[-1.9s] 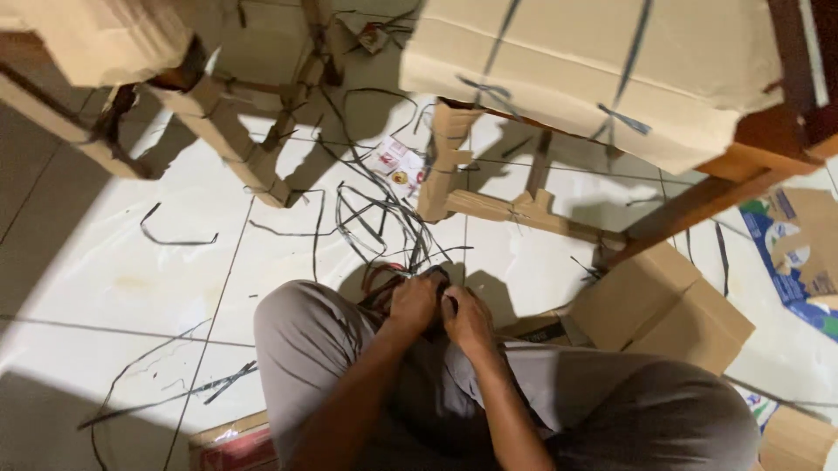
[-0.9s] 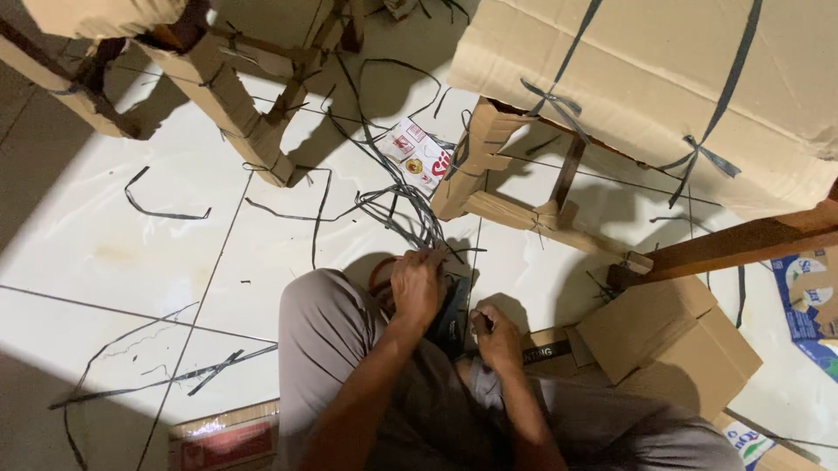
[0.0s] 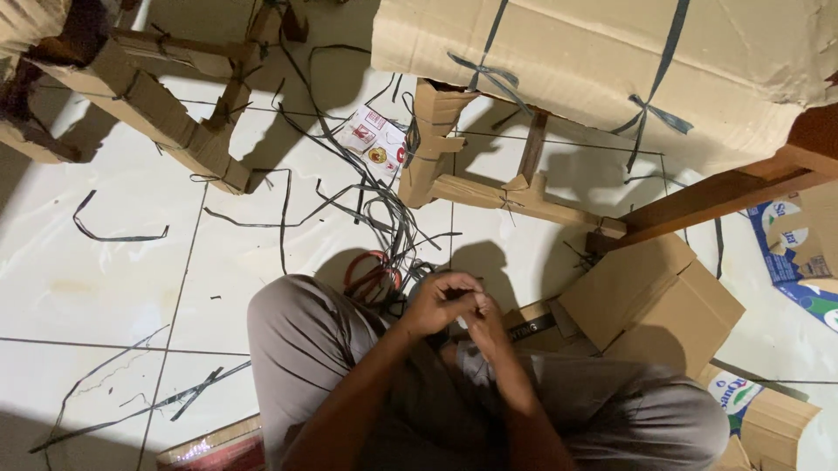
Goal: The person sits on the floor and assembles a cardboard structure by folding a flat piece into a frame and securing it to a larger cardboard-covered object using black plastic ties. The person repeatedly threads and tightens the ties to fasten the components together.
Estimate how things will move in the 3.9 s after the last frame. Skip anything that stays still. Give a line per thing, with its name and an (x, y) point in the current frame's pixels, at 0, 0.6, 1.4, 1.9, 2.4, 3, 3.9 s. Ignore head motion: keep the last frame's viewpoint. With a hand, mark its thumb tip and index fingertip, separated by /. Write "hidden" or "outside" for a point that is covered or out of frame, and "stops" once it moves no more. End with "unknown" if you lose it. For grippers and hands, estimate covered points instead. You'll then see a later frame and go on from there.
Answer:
long black plastic string: (411, 268) (476, 283) (470, 266) (497, 261) (477, 250) (412, 256) (303, 241)
left hand: (480, 299)/(481, 291) (463, 291)/(468, 280) (441, 254)/(442, 259) (409, 237)/(413, 245) (360, 227)/(366, 224) (381, 232)/(383, 233) (286, 243)/(251, 213)
right hand: (463, 302)/(460, 294) (525, 281)/(523, 288) (500, 273)/(487, 287) (594, 273)/(592, 284) (598, 281)/(595, 298) (431, 288)/(436, 278) (378, 242)/(374, 235)

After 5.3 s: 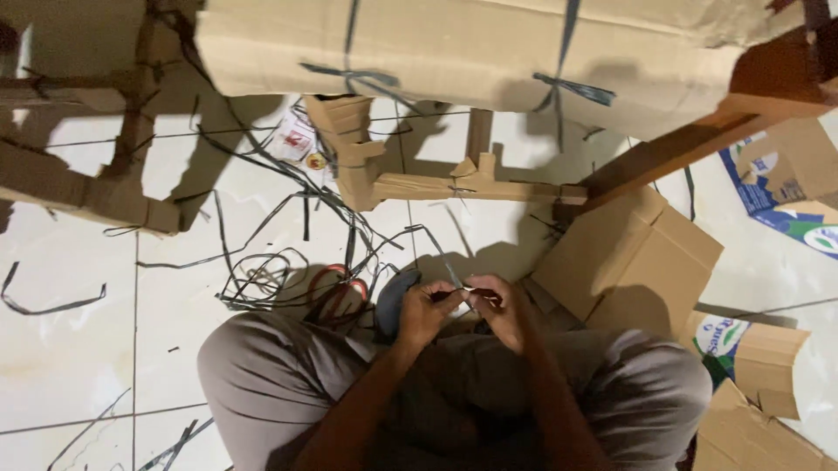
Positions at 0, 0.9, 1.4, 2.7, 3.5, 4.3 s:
short black plastic tie: (445, 262) (467, 263) (460, 271) (399, 273) (429, 299) (475, 292)
left hand: (463, 295)/(456, 296) (458, 293)/(456, 284) (453, 294)/(452, 294) (385, 258)/(384, 265) (404, 273)/(406, 270) (419, 276)/(416, 278)
right hand: (468, 297)/(468, 280) (464, 290)/(464, 285) (464, 292)/(462, 284) (488, 265)/(494, 259) (447, 304)/(450, 309) (517, 288)/(512, 303)

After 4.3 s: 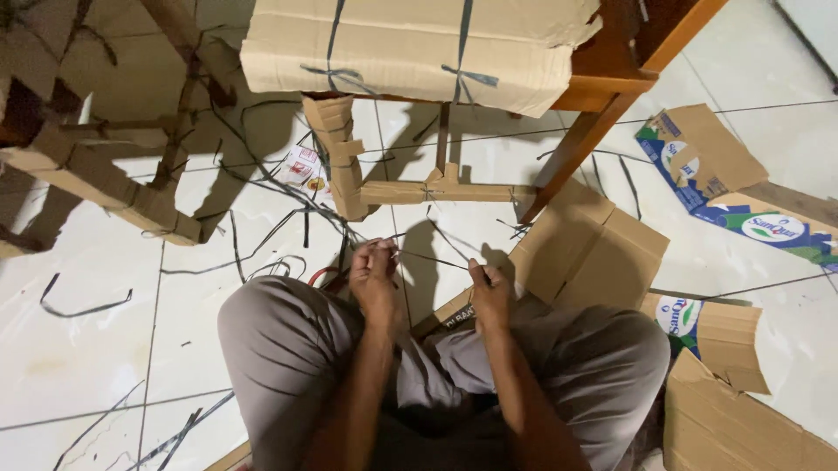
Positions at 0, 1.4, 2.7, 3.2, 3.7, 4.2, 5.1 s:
short black plastic tie: (435, 259) (388, 246) (425, 258) (439, 256) (485, 259) (475, 242) (450, 210)
thin black plastic strip: hidden hidden hidden (403, 242) (387, 266) (390, 266) (396, 265)
left hand: (384, 241)/(382, 243) (361, 231)/(359, 229) (420, 252)/(419, 255) (397, 247)/(396, 247) (387, 248)/(387, 248) (449, 218)/(455, 196) (443, 208)/(442, 189)
right hand: (474, 260)/(471, 275) (510, 259)/(506, 253) (426, 264)/(423, 267) (458, 250)/(455, 254) (494, 260)/(490, 257) (480, 250)/(475, 253) (462, 201)/(460, 210)

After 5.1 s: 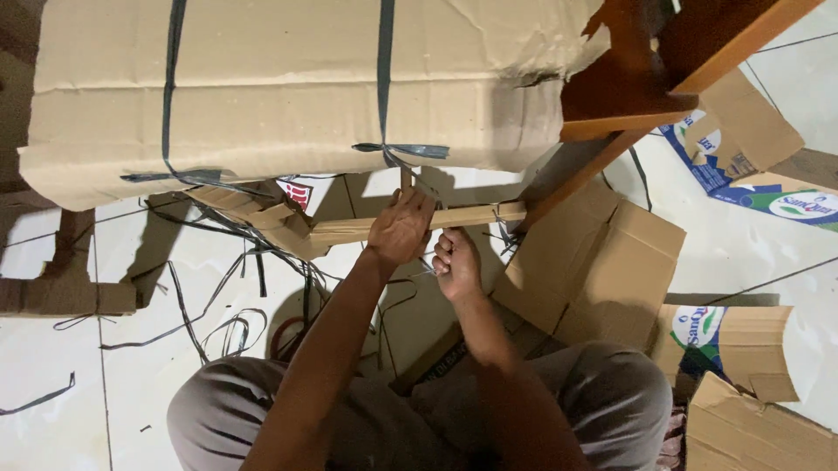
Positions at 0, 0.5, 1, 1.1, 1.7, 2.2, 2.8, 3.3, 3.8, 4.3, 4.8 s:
short black plastic tie: (436, 238) (429, 214) (430, 216) (428, 217) (429, 237) (442, 212) (440, 211) (440, 212) (446, 217) (438, 225) (444, 227)
left hand: (428, 232)/(424, 210) (436, 229)/(432, 204) (436, 198)/(427, 213) (430, 198)/(426, 212) (430, 214)/(434, 217) (431, 213)/(429, 220) (429, 218)/(437, 221) (433, 215)/(431, 227) (436, 213)/(435, 220) (435, 223)/(440, 220) (436, 228)/(438, 226)
right hand: (448, 226)/(447, 238) (439, 202)/(449, 234) (430, 217)/(443, 241) (428, 220)/(445, 244) (440, 256)/(429, 247) (448, 205)/(453, 216) (444, 202)/(448, 196) (445, 206)/(449, 199) (457, 218)/(463, 222) (436, 242)/(434, 235) (449, 231)/(458, 239)

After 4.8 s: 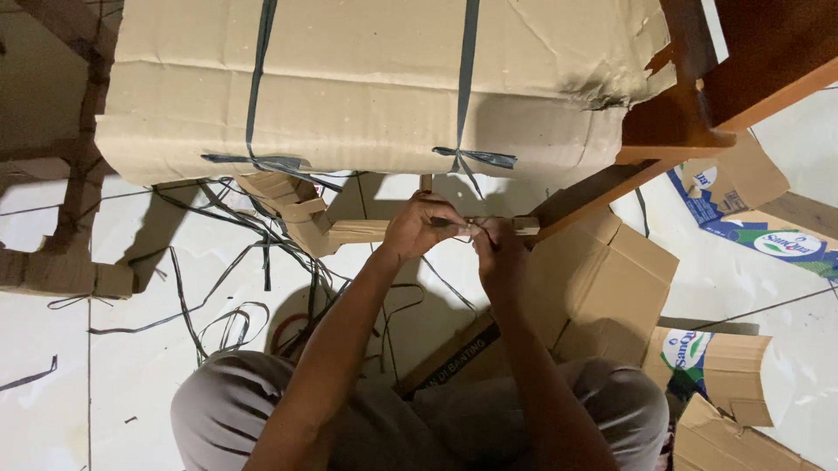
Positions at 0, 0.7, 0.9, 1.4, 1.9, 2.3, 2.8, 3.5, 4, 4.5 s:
short black plastic tie: (467, 229) (461, 227) (464, 225) (464, 222) (454, 223) stops
left hand: (461, 229)/(463, 227) (461, 225)/(462, 210) (460, 223)/(456, 216) (455, 211)/(455, 209) (440, 189)/(443, 191) (433, 181)/(437, 184) (439, 185)/(443, 188) (438, 184)/(442, 188) (438, 182)/(441, 190) (450, 226)/(451, 210)
right hand: (470, 233)/(479, 241) (468, 233)/(463, 233) (475, 229)/(468, 230) (471, 228)/(470, 236) (465, 255)/(457, 247) (466, 263)/(455, 253) (461, 246)/(448, 247) (460, 235)/(461, 237) (457, 236)/(452, 237) (453, 235)/(450, 235)

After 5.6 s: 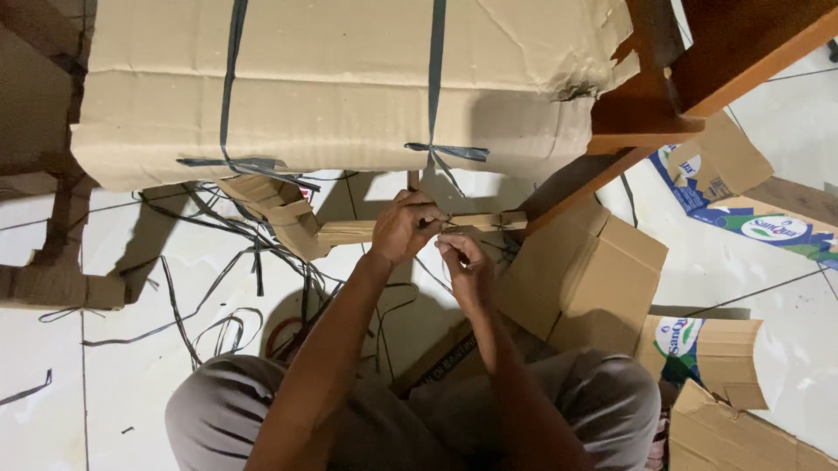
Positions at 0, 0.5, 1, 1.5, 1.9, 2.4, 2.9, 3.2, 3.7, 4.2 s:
left hand: (440, 224)/(440, 221) (440, 226)/(441, 222) (441, 226)/(439, 224) (439, 224)/(440, 222) (440, 230)/(440, 225) (436, 227)/(436, 225) (439, 225)/(439, 227) (436, 221)/(439, 221) (432, 208)/(434, 212) (437, 202)/(431, 211)
right hand: (438, 244)/(439, 236) (441, 234)/(435, 231) (449, 228)/(454, 229) (450, 228)/(447, 231) (453, 225)/(449, 236) (450, 230)/(446, 234) (449, 229)/(445, 237) (451, 231)/(448, 238) (452, 254)/(443, 247) (455, 267)/(442, 257)

